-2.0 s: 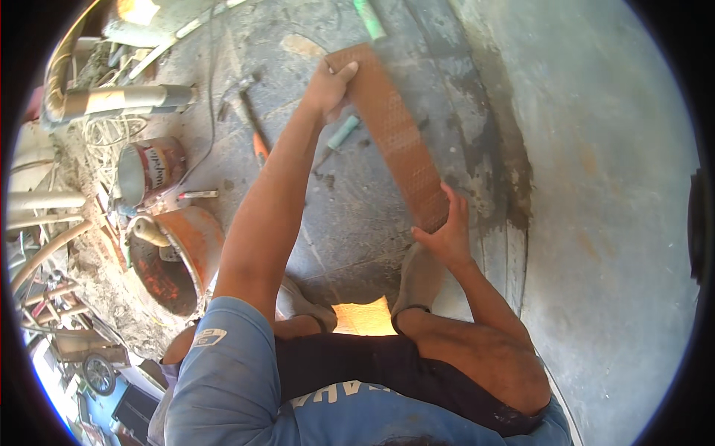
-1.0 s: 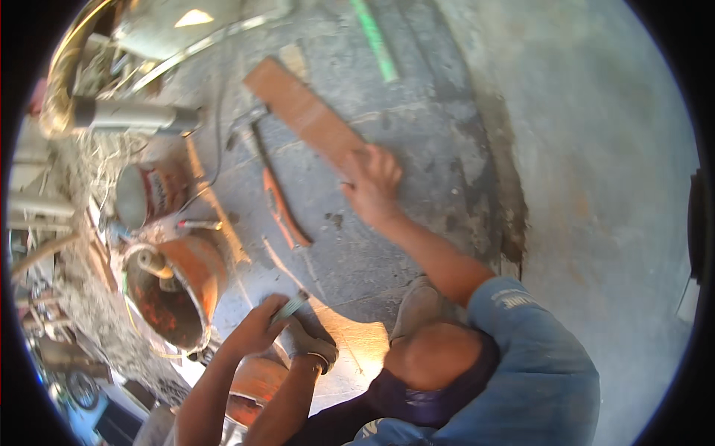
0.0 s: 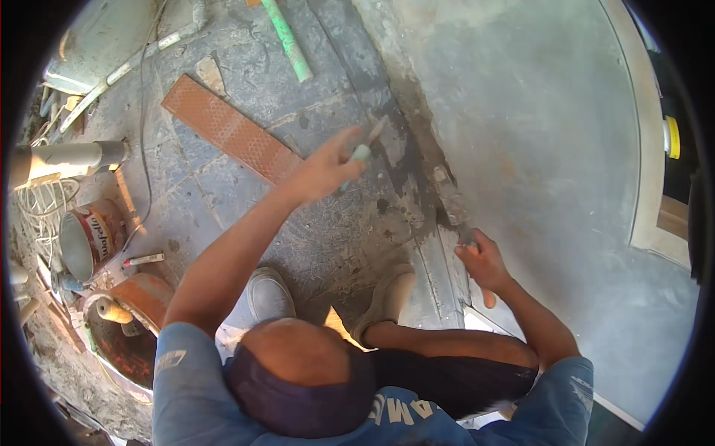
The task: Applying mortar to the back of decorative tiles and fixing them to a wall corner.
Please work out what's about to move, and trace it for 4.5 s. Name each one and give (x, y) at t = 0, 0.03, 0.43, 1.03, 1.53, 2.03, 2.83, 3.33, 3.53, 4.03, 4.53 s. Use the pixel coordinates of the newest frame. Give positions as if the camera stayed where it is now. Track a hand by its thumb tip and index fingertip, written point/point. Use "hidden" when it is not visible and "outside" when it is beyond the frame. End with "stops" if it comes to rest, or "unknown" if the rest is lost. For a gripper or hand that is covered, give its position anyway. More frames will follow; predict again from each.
chisel with teal handle: (363, 151) (365, 150) (395, 140) (397, 141) (399, 139) (407, 140) (406, 133) (407, 131) (411, 121) (378, 109) (379, 131)
claw hammer with orange handle: (467, 236) (469, 239) (424, 237) (382, 241) (364, 263) (378, 261) (377, 269) (431, 234) (501, 163) (369, 14) (304, 118)
left hand: (363, 163)/(365, 146) (370, 156)/(372, 142) (397, 113)/(403, 119) (410, 110)/(411, 117) (421, 104)/(420, 109) (432, 104)/(427, 108) (427, 94)/(423, 100) (417, 92)/(419, 99) (396, 92)/(407, 92) (359, 118)/(361, 114) (355, 152)/(351, 145)
right hand: (456, 250)/(459, 242) (457, 253)/(460, 244) (419, 250)/(428, 231) (391, 239)/(408, 213) (393, 231)/(412, 210) (418, 232)/(438, 212) (408, 223)/(430, 206) (441, 236)/(458, 216) (487, 201)/(498, 188) (328, 26)/(360, 31) (283, 151)/(261, 143)

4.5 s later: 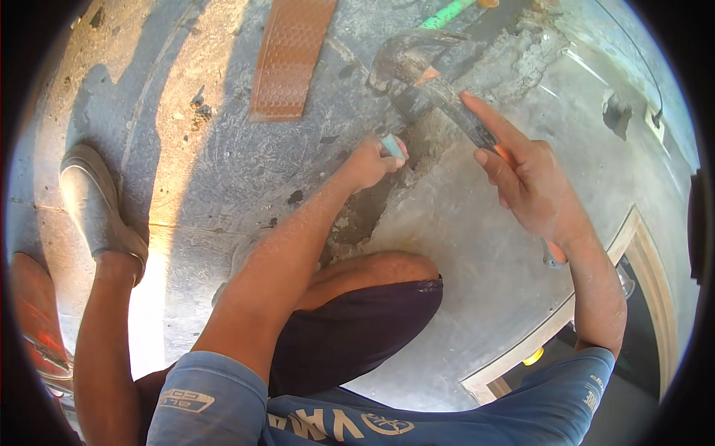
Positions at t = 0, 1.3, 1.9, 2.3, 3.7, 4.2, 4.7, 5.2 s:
chisel with teal handle: (393, 148) (367, 162) (386, 176) (394, 178) (392, 204) (393, 191) (379, 180) (364, 181)
claw hammer with orange handle: (469, 123) outside (416, 158) (496, 130) (427, 219) (487, 155) (574, 136) (465, 121)
left hand: (402, 164)/(403, 152) (370, 176)/(373, 167) (386, 185)/(389, 175) (390, 190)/(392, 179) (394, 208)/(397, 195) (391, 207)/(393, 193) (383, 194)/(385, 182) (367, 195)/(369, 185)
right hand: (488, 157)/(473, 102) (440, 60)/outside (465, 205)/(464, 140) (497, 205)/(520, 122) (463, 241)/(453, 180) (485, 263)/(505, 178) (542, 231)/(582, 119) (471, 199)/(486, 76)

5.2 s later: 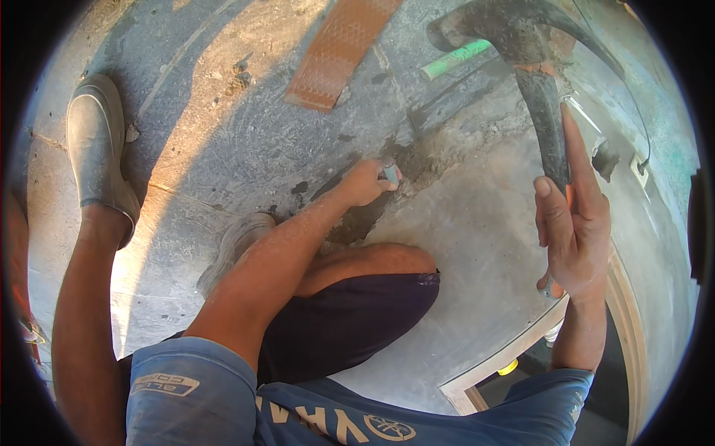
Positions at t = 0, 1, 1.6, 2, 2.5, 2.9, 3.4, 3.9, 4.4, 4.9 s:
chisel with teal handle: (391, 175) (384, 179) (404, 165) (417, 179) (407, 177) (374, 175) (377, 179) (386, 184) (392, 189) (387, 192)
claw hammer with orange handle: (545, 134) (587, 94) (570, 106) (455, 184) (482, 179) (551, 126) (469, 137) (602, 106) (476, 175) (431, 200)
left hand: (392, 188)/(395, 179) (376, 183)/(380, 176) (407, 167)/(408, 162) (418, 181)/(419, 173) (413, 169)/(414, 160) (375, 182)/(379, 177) (371, 189)/(374, 183) (378, 197)/(381, 189) (387, 201)/(390, 193) (384, 202)/(387, 193)
right hand: (541, 178)/(560, 114) (532, 105)/(551, 42) (553, 122)/(563, 68) (481, 191)/(476, 141) (503, 193)/(499, 144) (530, 157)/(546, 101) (443, 175)/(441, 113) (523, 153)/(524, 83) (478, 208)/(488, 150) (446, 232)/(437, 182)

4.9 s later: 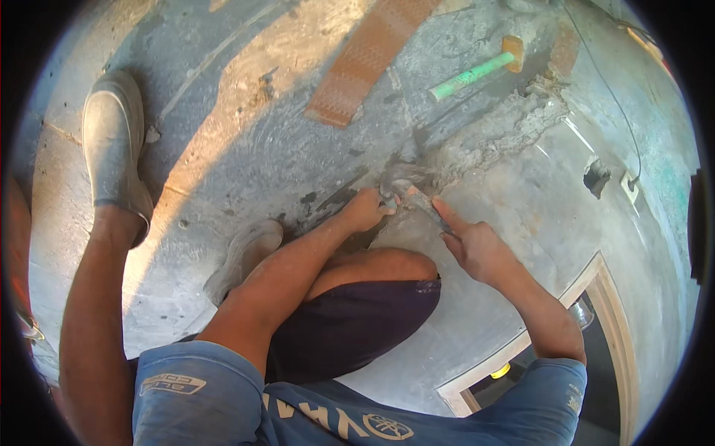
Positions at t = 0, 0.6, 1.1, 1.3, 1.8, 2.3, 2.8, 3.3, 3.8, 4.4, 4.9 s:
long brown tile: (370, 54) (370, 54) (370, 54) (370, 54) (473, 178) outside (52, 342) (38, 230) (46, 221) stops
chisel with teal handle: (388, 202) (295, 42) (229, 45) (238, 52) (160, 101) stops
claw hammer with orange handle: (430, 210) (457, 98) (390, 92) (399, 101) (401, 90) stops
left hand: (391, 212)/(393, 204) (399, 74)/(379, 66) (311, 118)/(292, 64) (270, 354)/(234, 369) unknown
right hand: (449, 240)/(441, 197) (564, 140)/(552, 127) (489, 111)/(485, 115) (517, 164)/(523, 157) (402, 343)/(488, 314) outside unknown

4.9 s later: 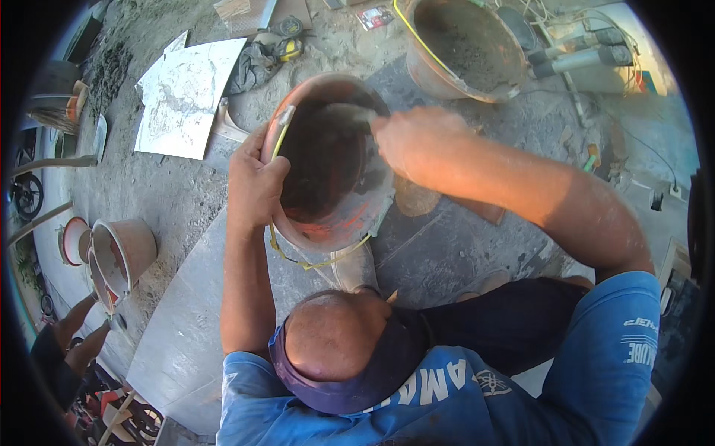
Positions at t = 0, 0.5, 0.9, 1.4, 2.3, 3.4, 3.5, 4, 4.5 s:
orange mortar bucket with yellow handle: (330, 164) (323, 180) (310, 172) (310, 178) (317, 179) (309, 172) (310, 168) (318, 176) (325, 189)
trowel with wooden handle: (366, 118) (377, 176) (325, 220) (336, 170) (364, 189) (320, 177) (305, 146) (319, 171) (359, 181)
left hand: (286, 164)/(286, 121) (286, 176)/(284, 138) (259, 174)/(255, 138) (262, 180)/(261, 142) (179, 274)/(169, 218) (248, 168)/(245, 133) (248, 163)/(245, 129) (202, 196)/(207, 150) (184, 303)/(181, 262)
right hand: (399, 152)/(399, 144) (398, 197)/(403, 196) (332, 238)/(332, 234) (346, 190)/(347, 180) (327, 292)/(319, 261) (351, 221)/(344, 183) (336, 205)/(332, 165) (312, 238)/(297, 201) (325, 319)/(317, 290)

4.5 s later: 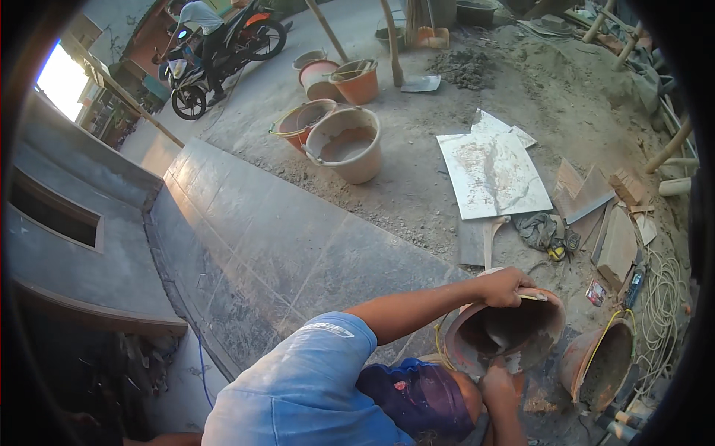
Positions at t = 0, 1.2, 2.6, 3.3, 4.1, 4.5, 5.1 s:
orange mortar bucket with yellow handle: (505, 329) (519, 329) (539, 323) (538, 321) (537, 320) (535, 324) (528, 312)
trowel with wooden handle: (498, 343) (520, 352) (522, 344) (548, 334) (517, 343) (535, 338) (540, 354)
left hand: (517, 303)/(534, 295) (530, 308)/(551, 292) (545, 303)/(558, 291) (544, 302)/(554, 289) (539, 299)/(547, 285) (542, 304)/(548, 290) (521, 286)/(527, 272)
right hand: (492, 376)/(502, 363) (513, 375)/(522, 370) (516, 351)/(515, 354) (542, 359)/(540, 355) (514, 364)/(511, 364) (531, 363)/(530, 360) (533, 380)/(528, 372)

